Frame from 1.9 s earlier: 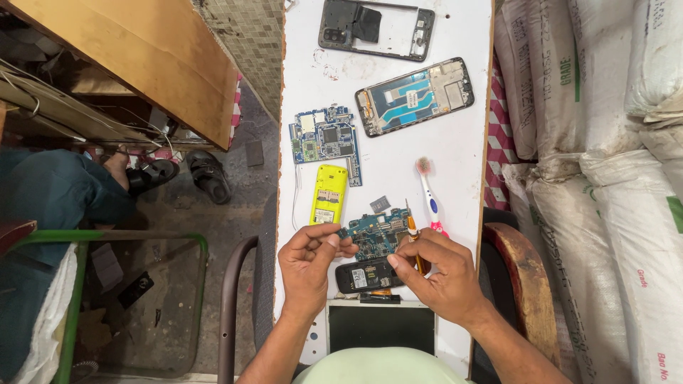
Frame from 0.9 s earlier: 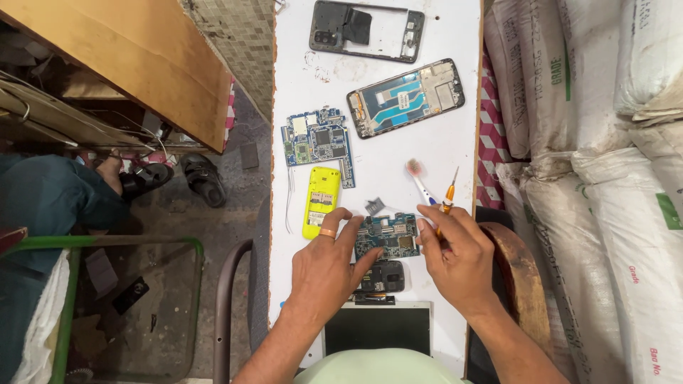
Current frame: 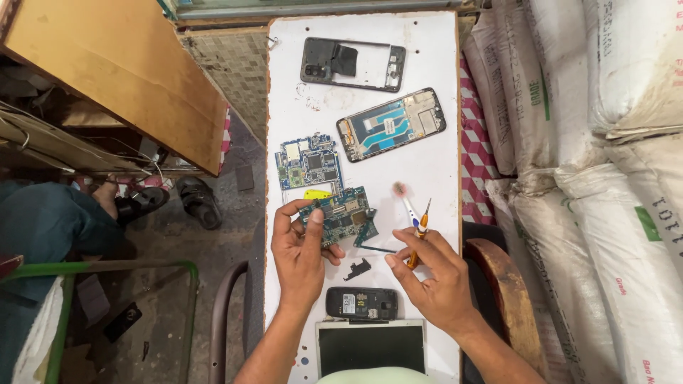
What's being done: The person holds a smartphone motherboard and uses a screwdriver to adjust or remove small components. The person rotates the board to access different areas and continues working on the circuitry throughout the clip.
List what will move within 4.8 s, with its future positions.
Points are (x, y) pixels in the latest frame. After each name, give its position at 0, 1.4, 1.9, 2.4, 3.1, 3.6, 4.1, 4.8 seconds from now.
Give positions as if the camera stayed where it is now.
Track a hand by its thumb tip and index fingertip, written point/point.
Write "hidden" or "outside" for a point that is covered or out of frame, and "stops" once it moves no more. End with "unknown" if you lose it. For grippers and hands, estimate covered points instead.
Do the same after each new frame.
teal smartphone motherboard: (335, 217) (363, 255) (350, 250) (345, 245) (333, 241) (337, 243) (344, 252) (350, 252)
orange precision screwdriver: (420, 234) (411, 239) (450, 225) (429, 224) (436, 239) (444, 194) (405, 230) (407, 227)
pink and white toothbrush: (414, 222) (414, 222) (414, 222) (392, 264) (395, 233) (408, 197) stops
narrow circuit board with blue ribbon cable: (366, 233) hidden (348, 260) (348, 260) (348, 260) (348, 260) hidden hidden
left hand: (320, 216)/(316, 203) (359, 279)/(328, 223) (354, 278)/(325, 226) (349, 272)/(315, 220) (340, 267)/(305, 222) (344, 271)/(311, 224) (348, 279)/(321, 226) (355, 282)/(326, 230)
right hand: (389, 260)/(394, 232) (393, 260)/(396, 264) (419, 244)/(422, 234) (403, 251)/(405, 227) (412, 260)/(417, 241) (414, 213)/(424, 201) (374, 271)/(381, 232) (382, 270)/(383, 231)

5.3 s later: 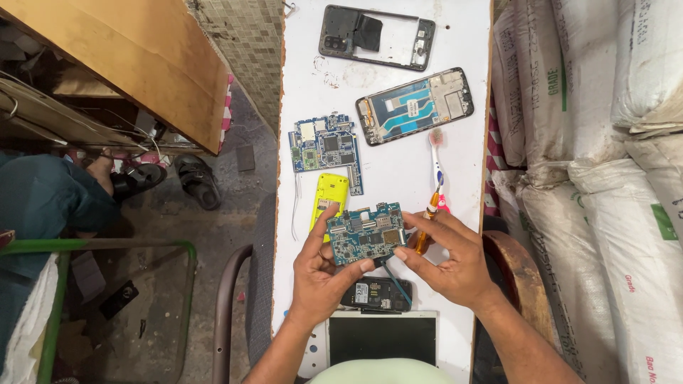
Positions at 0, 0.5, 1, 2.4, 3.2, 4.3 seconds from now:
teal smartphone motherboard: (366, 234) (371, 243) (370, 246) (366, 249) (378, 251) (331, 221)
left hand: (369, 265)/(335, 206) (366, 272)/(343, 209) (364, 274)/(344, 212) (335, 249)/(348, 227) (352, 256)/(363, 238) (304, 232)/(302, 206)
right hand: (401, 255)/(405, 214) (391, 280)/(400, 213) (388, 288)/(402, 221) (383, 290)/(401, 222) (394, 258)/(410, 231) (396, 252)/(397, 237)

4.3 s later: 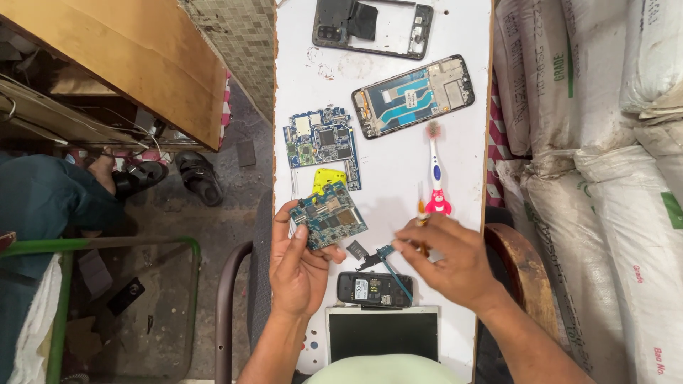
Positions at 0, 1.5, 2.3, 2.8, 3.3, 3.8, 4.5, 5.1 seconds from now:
teal smartphone motherboard: (329, 217) (361, 236) (353, 227) (360, 232) (364, 234) (358, 238) (361, 240) (371, 247)
orange precision screwdriver: (422, 215) (429, 211) (426, 215) (432, 211) (435, 205) (420, 213) (407, 222) (405, 229)
left hand: (301, 228)/(300, 202) (334, 243)/(331, 215) (331, 239)/(323, 215) (344, 253)/(329, 235) (339, 245)/(332, 219) (326, 238)/(333, 220) (329, 242)/(333, 224) (337, 247)/(340, 232)
right hand: (396, 247)/(397, 232) (406, 235)/(404, 221) (390, 247)/(401, 227) (400, 234)/(402, 226) (406, 234)/(409, 217) (395, 245)/(400, 237) (390, 263)/(395, 249) (388, 265)/(398, 261)

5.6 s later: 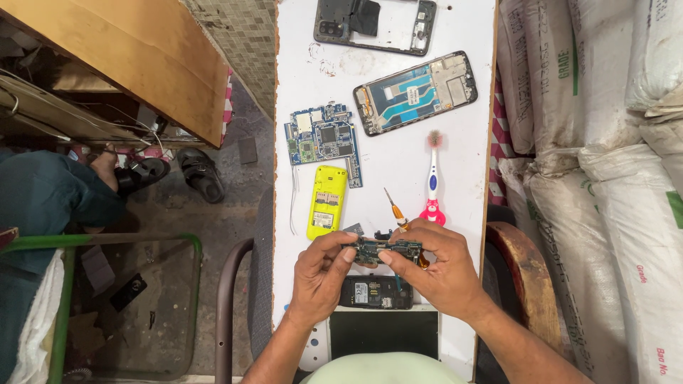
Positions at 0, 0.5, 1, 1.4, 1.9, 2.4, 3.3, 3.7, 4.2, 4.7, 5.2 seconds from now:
teal smartphone motherboard: (384, 252) (366, 232) (359, 219) (360, 220) (360, 225) (360, 228) (350, 229) (343, 233) (341, 236) (341, 232) (334, 228)
orange precision screwdriver: (403, 224) (462, 198) (464, 188) (469, 186) (428, 215) (438, 210) (414, 254) (407, 267) (402, 277) (379, 260) (414, 256)
left hand: (350, 255)/(356, 238) (341, 246)/(336, 215) (342, 243)/(324, 201) (346, 245)/(326, 200) (351, 254)/(329, 202) (356, 263)/(330, 205) (346, 256)/(322, 207) (336, 259)/(313, 212) (342, 246)/(315, 218) (341, 240)/(315, 211) (339, 239)/(312, 204)
right hand: (385, 259)/(388, 246) (422, 229)/(434, 209) (431, 223)/(440, 193) (433, 217)/(446, 188) (393, 260)/(404, 219) (412, 252)/(409, 218) (423, 260)/(402, 245) (410, 269)/(395, 253) (391, 278)/(388, 261) (378, 269)/(375, 257) (406, 253)/(407, 240)

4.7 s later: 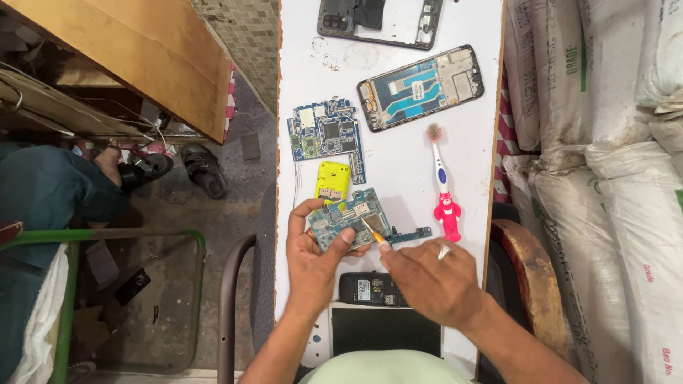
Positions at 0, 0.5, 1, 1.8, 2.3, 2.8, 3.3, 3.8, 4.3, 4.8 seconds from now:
teal smartphone motherboard: (349, 222) (342, 218) (343, 218) (345, 219) (345, 220) (348, 217) (352, 223) (359, 228) (363, 234) (364, 234)
orange precision screwdriver: (388, 250) (424, 246) (420, 250) (417, 248) (424, 254) (426, 251) (430, 248) (422, 264) (416, 265) (422, 253)
left hand: (349, 230)/(323, 201) (347, 228)/(320, 193) (347, 230)/(325, 197) (349, 232)/(328, 199) (347, 231)/(327, 200) (351, 233)/(337, 198) (352, 235)/(346, 214) (358, 244)/(356, 223) (361, 250)/(362, 230) (362, 249)/(363, 227)
right hand: (387, 259)/(384, 246) (416, 243)/(417, 230) (409, 248)/(409, 237) (405, 249)/(406, 237) (414, 255)/(412, 246) (412, 250)/(413, 240) (414, 250)/(414, 238) (411, 267)/(411, 251) (403, 269)/(403, 254) (412, 255)/(409, 242)

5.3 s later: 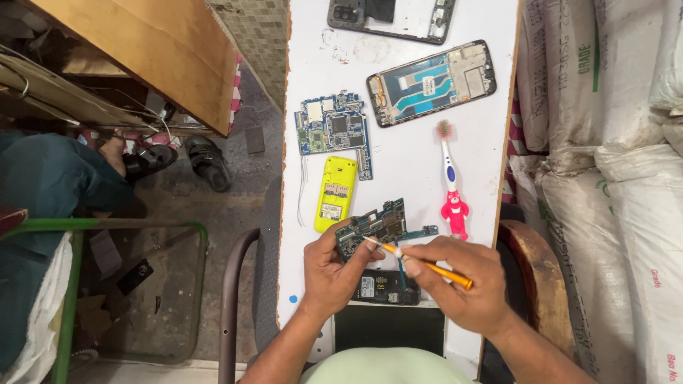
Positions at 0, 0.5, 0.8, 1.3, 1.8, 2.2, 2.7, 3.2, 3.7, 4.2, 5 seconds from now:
teal smartphone motherboard: (371, 229) (380, 233) (380, 234) (367, 230) (366, 236) (365, 237) (355, 246) (360, 245) (364, 250) stops
orange precision screwdriver: (418, 261) (405, 269) (410, 263) (464, 232) (430, 207) (425, 214) (396, 256) (440, 234) (450, 247) (431, 253) (431, 253)
left hand: (369, 245)/(367, 224) (375, 248)/(376, 226) (373, 249)/(375, 227) (363, 242)/(355, 209) (363, 245)/(347, 202) (359, 241)/(334, 190) (350, 235)/(339, 191) (356, 237)/(343, 193) (359, 241)/(349, 197) stops
right hand: (411, 265)/(408, 249) (395, 272)/(392, 258) (404, 266)/(400, 252) (447, 232)/(446, 217) (404, 251)/(407, 210) (407, 257)/(408, 228) (383, 294)/(383, 278) (429, 268)/(423, 234) (453, 253)/(446, 237) (425, 256)/(424, 240) (426, 254)/(424, 242)

